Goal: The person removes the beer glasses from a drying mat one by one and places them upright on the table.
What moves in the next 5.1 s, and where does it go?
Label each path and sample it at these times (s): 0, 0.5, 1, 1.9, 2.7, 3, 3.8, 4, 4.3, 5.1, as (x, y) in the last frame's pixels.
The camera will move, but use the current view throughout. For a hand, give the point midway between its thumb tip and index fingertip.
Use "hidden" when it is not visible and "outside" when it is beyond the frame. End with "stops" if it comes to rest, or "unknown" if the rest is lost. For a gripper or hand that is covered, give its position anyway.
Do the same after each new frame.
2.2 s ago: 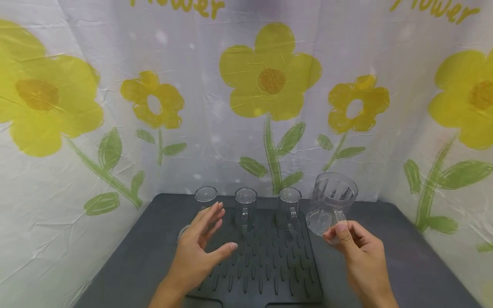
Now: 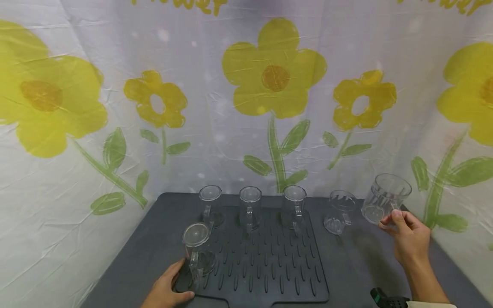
clear glass beer mug: (384, 199) (380, 205) (377, 214) stops
right hand: (384, 213) (379, 217) (377, 222) (377, 225) (384, 224) (395, 222) (406, 209) (404, 209) (400, 210) (344, 213)

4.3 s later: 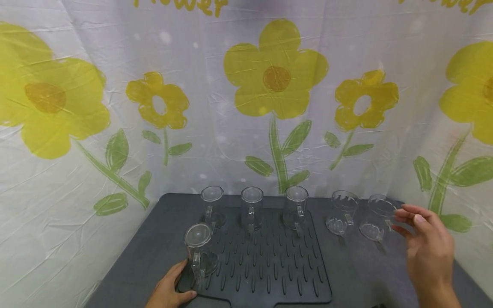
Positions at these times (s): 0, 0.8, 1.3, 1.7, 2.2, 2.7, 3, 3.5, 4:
right hand: (403, 210) (347, 213) (307, 219) (282, 222) (246, 235) (223, 243) (214, 250) (204, 259) (199, 261)

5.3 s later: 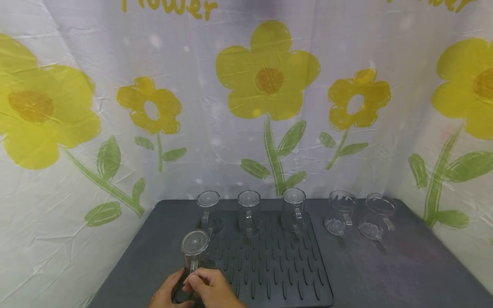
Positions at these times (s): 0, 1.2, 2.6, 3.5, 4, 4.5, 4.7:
clear glass beer mug: (197, 255) (232, 238) (294, 217) (300, 218) (301, 219) (286, 226) (280, 229)
left hand: (185, 284) (188, 284) (188, 281) (218, 237) (243, 225) (250, 223) (251, 224)
right hand: (184, 278) (225, 266) (289, 241) (287, 245) (283, 249) (270, 259) (267, 264)

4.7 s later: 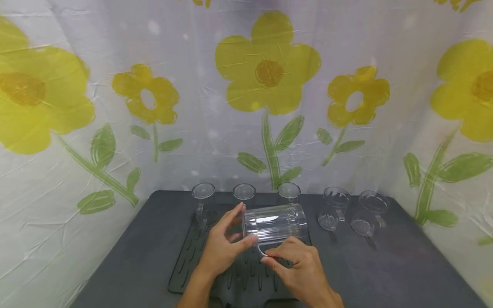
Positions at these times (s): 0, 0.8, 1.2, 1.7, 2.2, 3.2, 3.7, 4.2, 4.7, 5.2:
clear glass beer mug: (273, 224) (265, 217) (270, 214) (278, 218) (279, 222) (279, 221) (293, 218) (323, 201) (361, 189) (389, 183)
left hand: (245, 218) (240, 215) (246, 218) (260, 228) (264, 233) (265, 233) (249, 229) (224, 225) (206, 225) (189, 233)
right hand: (259, 257) (289, 226) (280, 233) (290, 227) (282, 233) (278, 239) (291, 237) (324, 221) (362, 208) (391, 201)

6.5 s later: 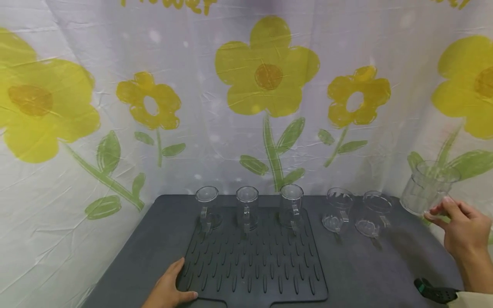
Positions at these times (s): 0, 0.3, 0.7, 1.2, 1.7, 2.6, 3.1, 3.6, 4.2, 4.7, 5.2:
clear glass beer mug: (428, 188) (425, 194) (418, 203) (414, 212) (411, 218) (409, 217) (404, 214) stops
right hand: (432, 199) (431, 203) (423, 210) (418, 219) (417, 226) (422, 223) (442, 217) (439, 211) (421, 212) (395, 210) (364, 207)

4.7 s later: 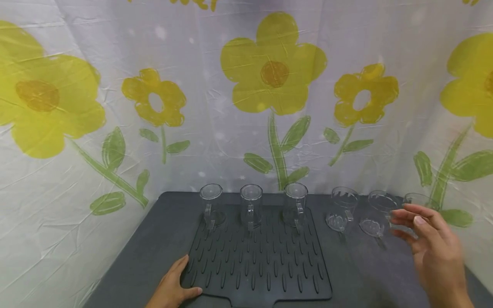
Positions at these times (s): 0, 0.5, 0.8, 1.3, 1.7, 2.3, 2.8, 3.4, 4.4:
right hand: (403, 211) (371, 207) (355, 204) (331, 202) (319, 202) (306, 205) (295, 210) (291, 212) (299, 215)

